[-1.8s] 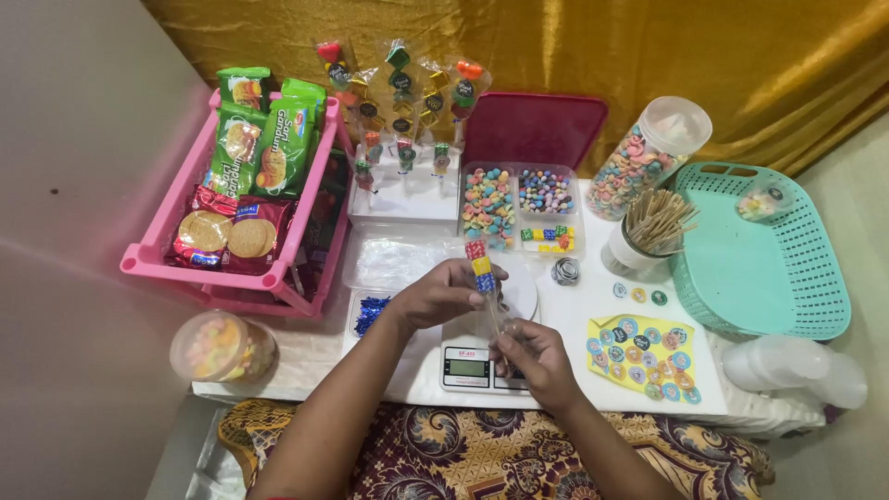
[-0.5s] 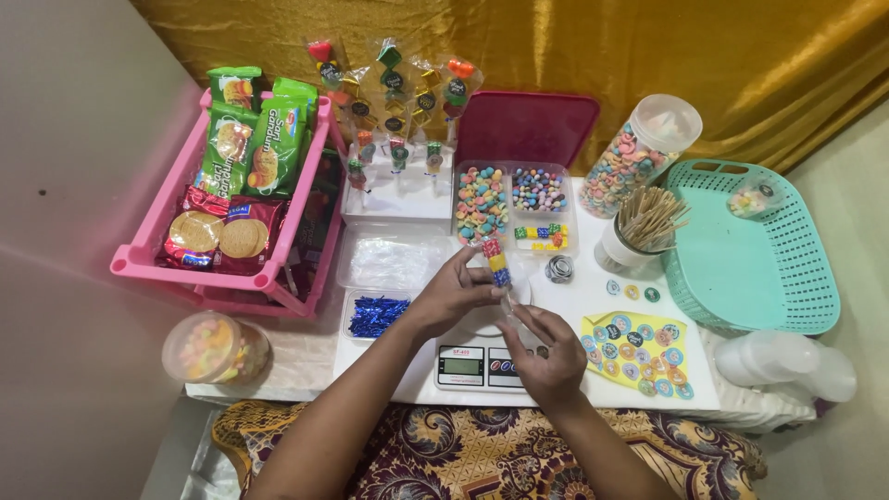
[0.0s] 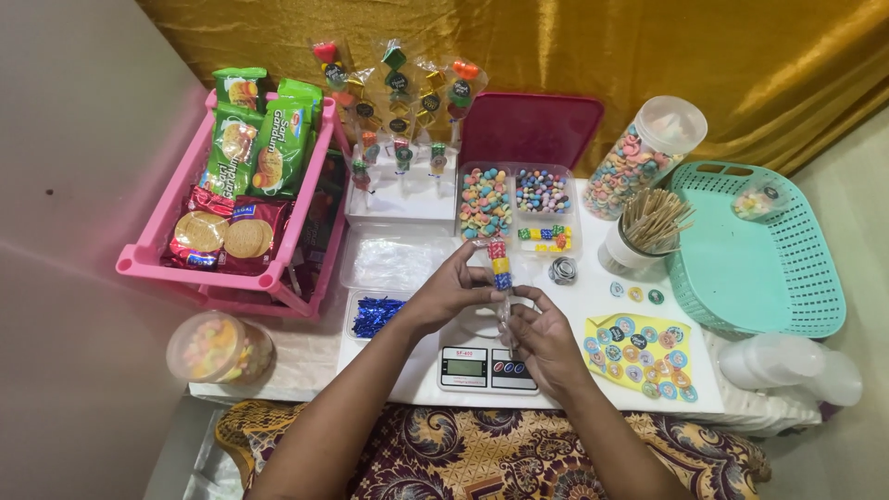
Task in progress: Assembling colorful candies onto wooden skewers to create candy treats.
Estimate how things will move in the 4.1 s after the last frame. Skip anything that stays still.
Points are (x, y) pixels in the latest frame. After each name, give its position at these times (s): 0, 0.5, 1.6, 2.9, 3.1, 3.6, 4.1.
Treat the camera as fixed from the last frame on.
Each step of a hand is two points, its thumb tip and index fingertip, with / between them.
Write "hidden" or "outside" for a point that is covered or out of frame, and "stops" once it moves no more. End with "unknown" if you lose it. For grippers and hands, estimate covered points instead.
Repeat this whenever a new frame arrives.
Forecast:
left hand: (499, 298)/(494, 243) (502, 289)/(489, 242) (503, 287)/(493, 239) (490, 276)/(482, 235) (492, 280)/(485, 239) (492, 290)/(487, 247) (383, 303)/(390, 294)
right hand: (511, 319)/(518, 290) (501, 309)/(507, 303) (500, 301)/(515, 266) (493, 303)/(499, 286) (495, 306)/(509, 282) (491, 314)/(504, 260) (490, 316)/(501, 262)

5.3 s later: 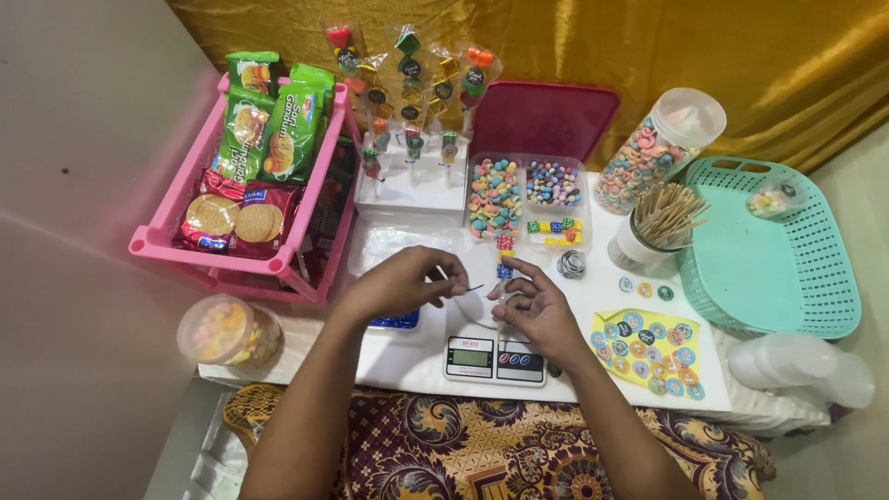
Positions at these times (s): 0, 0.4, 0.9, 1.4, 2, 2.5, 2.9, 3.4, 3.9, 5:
wrapped red, yellow and blue candy skewer: (506, 265) (504, 266) (503, 264) (506, 263) (505, 262) (518, 272) (521, 275) (519, 272) (525, 266) (548, 264)
blue twist tie: (464, 289) (476, 273) (496, 278) (500, 282) (505, 281) (514, 288) (515, 290) (513, 288) (518, 282) (534, 269)
left hand: (456, 289)/(457, 292) (498, 290)/(484, 266) (500, 281)/(479, 247) (502, 281)/(478, 246) (498, 276)/(478, 238) (504, 284)/(489, 229) (510, 290)/(505, 238) (510, 287)/(507, 268) (500, 280)/(489, 231) (524, 280)/(528, 280)
right hand: (495, 312)/(505, 258) (493, 314)/(503, 260) (495, 311)/(508, 269) (500, 304)/(513, 278) (502, 302)/(519, 284) (515, 298)/(517, 282) (517, 300)/(515, 282) (516, 298)/(516, 277) (519, 293)/(521, 271) (540, 281)/(537, 281)

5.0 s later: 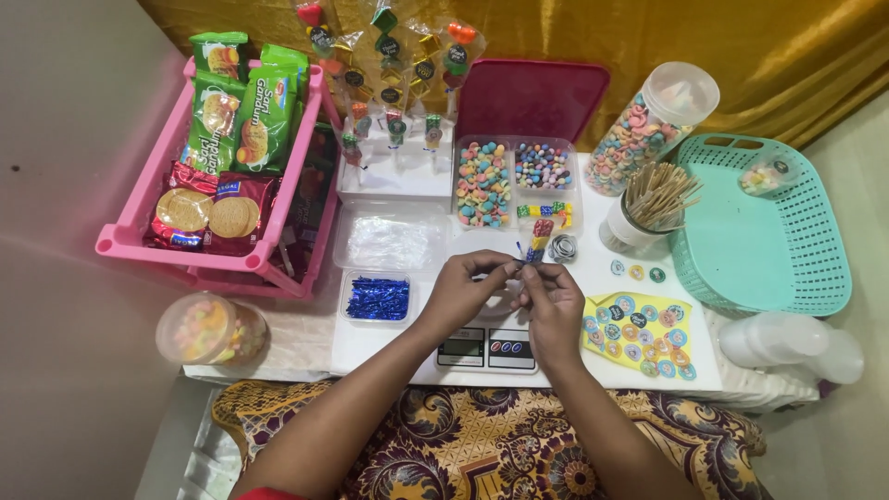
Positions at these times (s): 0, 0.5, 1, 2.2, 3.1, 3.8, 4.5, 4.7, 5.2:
wrapped red, yellow and blue candy skewer: (536, 250) (532, 252) (529, 248) (508, 249) (516, 247) (521, 250) (546, 253) (551, 251) (536, 248)
blue twist tie: (522, 256) (525, 267) (519, 264) (506, 267) (513, 264) (517, 269) (531, 261) stops
left hand: (512, 268)/(517, 267) (522, 274)/(518, 264) (517, 266)/(515, 259) (493, 261)/(500, 263) (505, 266)/(513, 261) (506, 269)/(516, 262) (524, 276)/(530, 274) (527, 278)/(526, 273) (511, 265)/(523, 263)
right hand: (529, 268)/(526, 268) (528, 271)/(524, 274) (526, 272)/(532, 250) (521, 270)/(516, 269) (523, 268)/(519, 267) (523, 272)/(521, 267) (536, 264)/(525, 277) (540, 263)/(533, 273) (531, 270)/(520, 274)

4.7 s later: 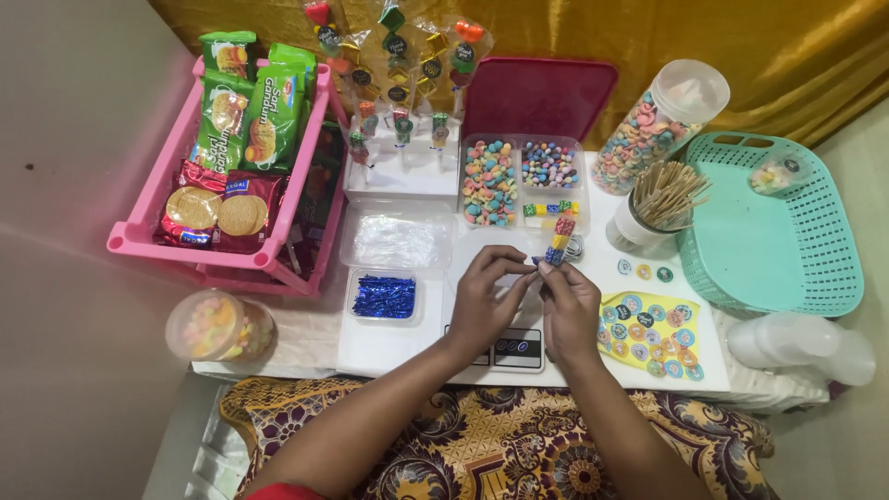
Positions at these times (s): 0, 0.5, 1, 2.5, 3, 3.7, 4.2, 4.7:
wrapped red, yellow and blue candy skewer: (556, 250) (541, 247) (533, 248) (536, 245) (535, 248) (534, 245) (519, 254) (470, 226)
blue twist tie: (539, 261) (533, 262) (522, 261) (526, 262) (521, 262) (526, 261) (511, 273) (469, 245)
left hand: (532, 277)/(531, 272) (516, 264)/(527, 261) (516, 260)/(511, 248) (514, 257)/(520, 255) (514, 264)/(512, 273) (511, 259)/(515, 259) (516, 254)/(508, 232) (469, 220)/(467, 213)
right hand: (545, 262)/(538, 272) (535, 268)/(524, 273) (525, 270)/(518, 268) (533, 271)/(523, 264) (530, 271)/(520, 268) (532, 274)/(522, 266) (518, 278)/(510, 276) (516, 330)/(515, 329)

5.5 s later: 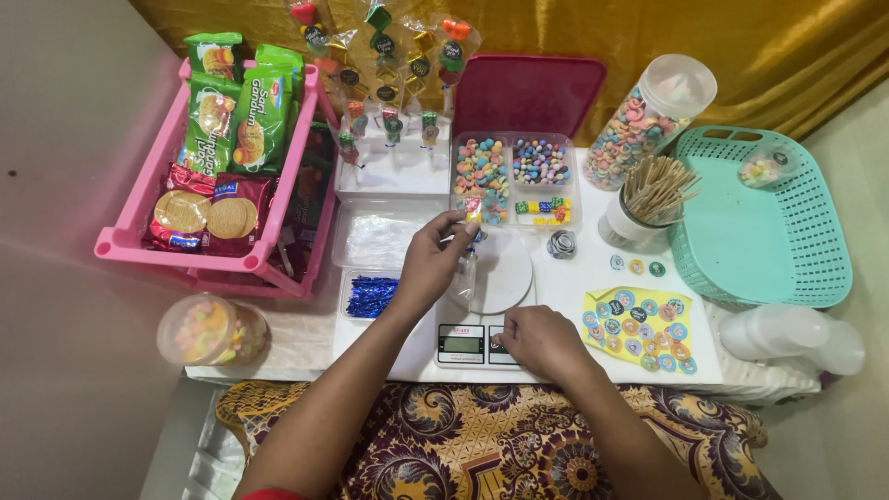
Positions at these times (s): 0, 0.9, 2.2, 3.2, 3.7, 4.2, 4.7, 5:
wrapped red, yellow and blue candy skewer: (471, 231) (417, 198) (482, 267) (482, 267) (482, 267) (482, 267) (484, 267) (484, 254)
blue twist tie: (468, 254) hidden (473, 281) (473, 281) (473, 281) (473, 281) hidden hidden
round pale blue sticker: (617, 261) (617, 261) (617, 261) (617, 261) (617, 261) (605, 259) (594, 256) (587, 255)
left hand: (473, 228)/(467, 217) (425, 212)/(413, 192) (451, 233)/(437, 210) (443, 226)/(437, 214) (454, 235)/(449, 224) (464, 244)/(461, 233) (498, 273)/(482, 243) (486, 262)/(481, 234)
right hand: (508, 338)/(513, 346) (521, 330)/(528, 335) (552, 305)/(550, 304) (507, 340)/(515, 347) (506, 341)/(511, 347) (616, 265)/(627, 258) (622, 264)/(621, 265) (593, 259)/(592, 253)

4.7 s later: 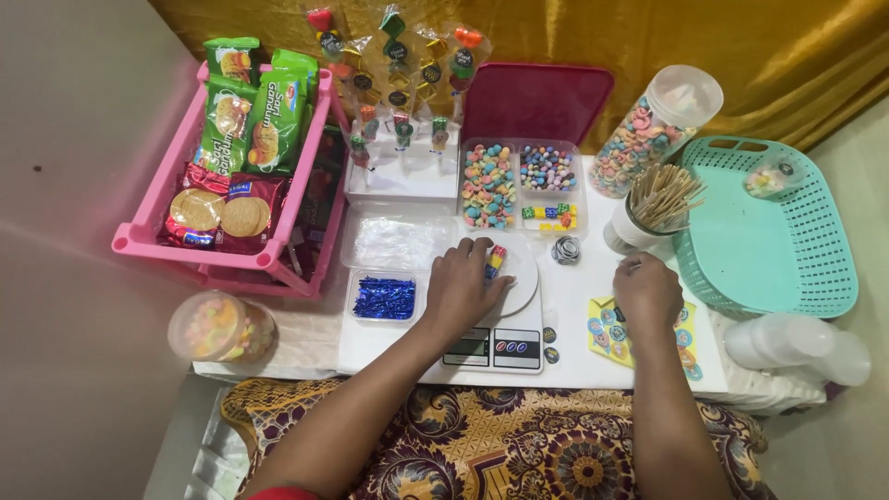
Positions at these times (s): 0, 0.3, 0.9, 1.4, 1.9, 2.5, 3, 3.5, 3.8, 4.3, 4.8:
wrapped red, yellow and blue candy skewer: (492, 269) (492, 257) (523, 274) (528, 279) (528, 278) (528, 276) (533, 281) (529, 278) (530, 279) (537, 283) (536, 287)
round pale blue sticker: (600, 262) (594, 260) (542, 270) (535, 274) (533, 272) (533, 272) (535, 277) (533, 271) (531, 273) (537, 277) (538, 281)
left hand: (505, 276)/(490, 247) (494, 265)/(490, 237) (534, 289)/(514, 245) (539, 295)/(520, 251) (541, 297)/(521, 253) (532, 275)/(523, 247) (525, 273)/(525, 257) (523, 268)/(523, 254) (524, 268)/(524, 254) (529, 272)/(529, 260) (529, 274)/(531, 263)
right hand: (628, 271)/(627, 272) (600, 264)/(598, 259) (550, 271)/(546, 265) (545, 271)/(538, 259) (544, 273)/(538, 264) (541, 271)/(539, 262) (543, 269)/(558, 251) (546, 266)/(535, 261) (545, 269)/(536, 262) (551, 271)/(545, 269) (555, 270)/(547, 281)

